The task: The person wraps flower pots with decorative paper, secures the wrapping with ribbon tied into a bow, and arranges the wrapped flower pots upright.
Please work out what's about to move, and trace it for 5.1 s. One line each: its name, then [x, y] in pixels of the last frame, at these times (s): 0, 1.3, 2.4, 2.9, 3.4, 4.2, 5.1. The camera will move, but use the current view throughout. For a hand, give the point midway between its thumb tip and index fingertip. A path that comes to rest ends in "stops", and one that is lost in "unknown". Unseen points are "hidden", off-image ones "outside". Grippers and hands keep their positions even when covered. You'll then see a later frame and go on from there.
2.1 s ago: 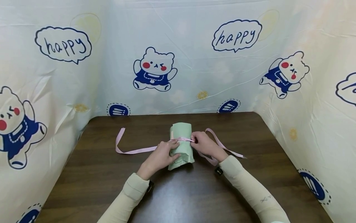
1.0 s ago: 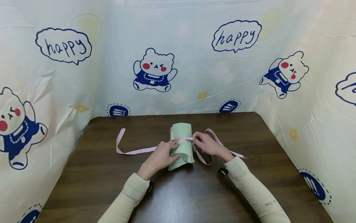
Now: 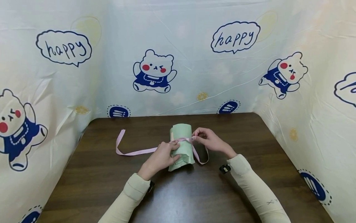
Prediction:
left hand: [176, 151] [178, 151] [177, 152] [175, 152] [175, 152] [169, 147] [161, 147]
right hand: [189, 139] [214, 130] [221, 130] [237, 126] unknown

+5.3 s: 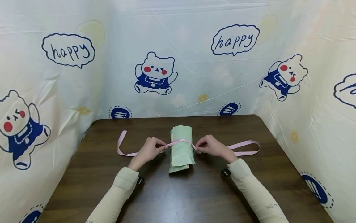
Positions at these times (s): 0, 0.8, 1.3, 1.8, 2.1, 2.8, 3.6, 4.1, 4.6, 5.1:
left hand: [162, 148] [161, 151] [160, 152] [157, 155] [156, 155] [155, 158] [163, 130] [167, 126] [171, 127] [173, 132]
right hand: [191, 150] [193, 156] [195, 154] [195, 150] [194, 150] [186, 151] [183, 148] [189, 150] [193, 143] [185, 138]

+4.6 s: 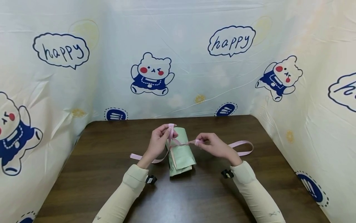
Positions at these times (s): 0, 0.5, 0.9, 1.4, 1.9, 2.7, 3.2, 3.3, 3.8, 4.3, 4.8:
left hand: [168, 128] [170, 133] [171, 133] [173, 131] [174, 131] [173, 135] [173, 140] [173, 140] [173, 137] [172, 134] [170, 133]
right hand: [191, 145] [182, 139] [179, 134] [173, 131] [169, 137] [175, 150] [176, 150] [176, 150] [176, 145] [174, 142] [177, 140]

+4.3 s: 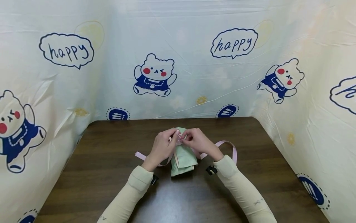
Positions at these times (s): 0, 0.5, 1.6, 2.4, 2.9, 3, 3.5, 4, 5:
pink ribbon: [180, 139] [179, 138] [180, 139] [183, 138] [183, 143] [182, 143] [180, 146] stops
left hand: [174, 135] [172, 133] [172, 135] [169, 137] [162, 141] [161, 142] [155, 148] [152, 149] [147, 152]
right hand: [176, 142] [179, 141] [181, 139] [185, 137] [188, 142] [188, 143] [187, 148] [189, 147] [195, 148]

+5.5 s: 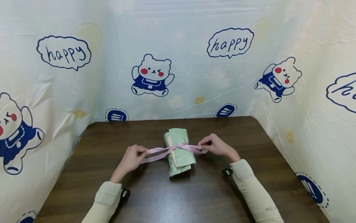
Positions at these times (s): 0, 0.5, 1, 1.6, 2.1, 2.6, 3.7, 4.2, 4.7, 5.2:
flower pot wrapped in green paper: [179, 152] [179, 152] [179, 152] [180, 152] [180, 151] [180, 143] [179, 133] stops
left hand: [145, 154] [151, 150] [159, 154] [166, 154] [167, 152] [169, 149] [168, 139] [168, 142] stops
right hand: [194, 149] [189, 148] [186, 148] [182, 149] [182, 150] [181, 145] [177, 139] [176, 142] stops

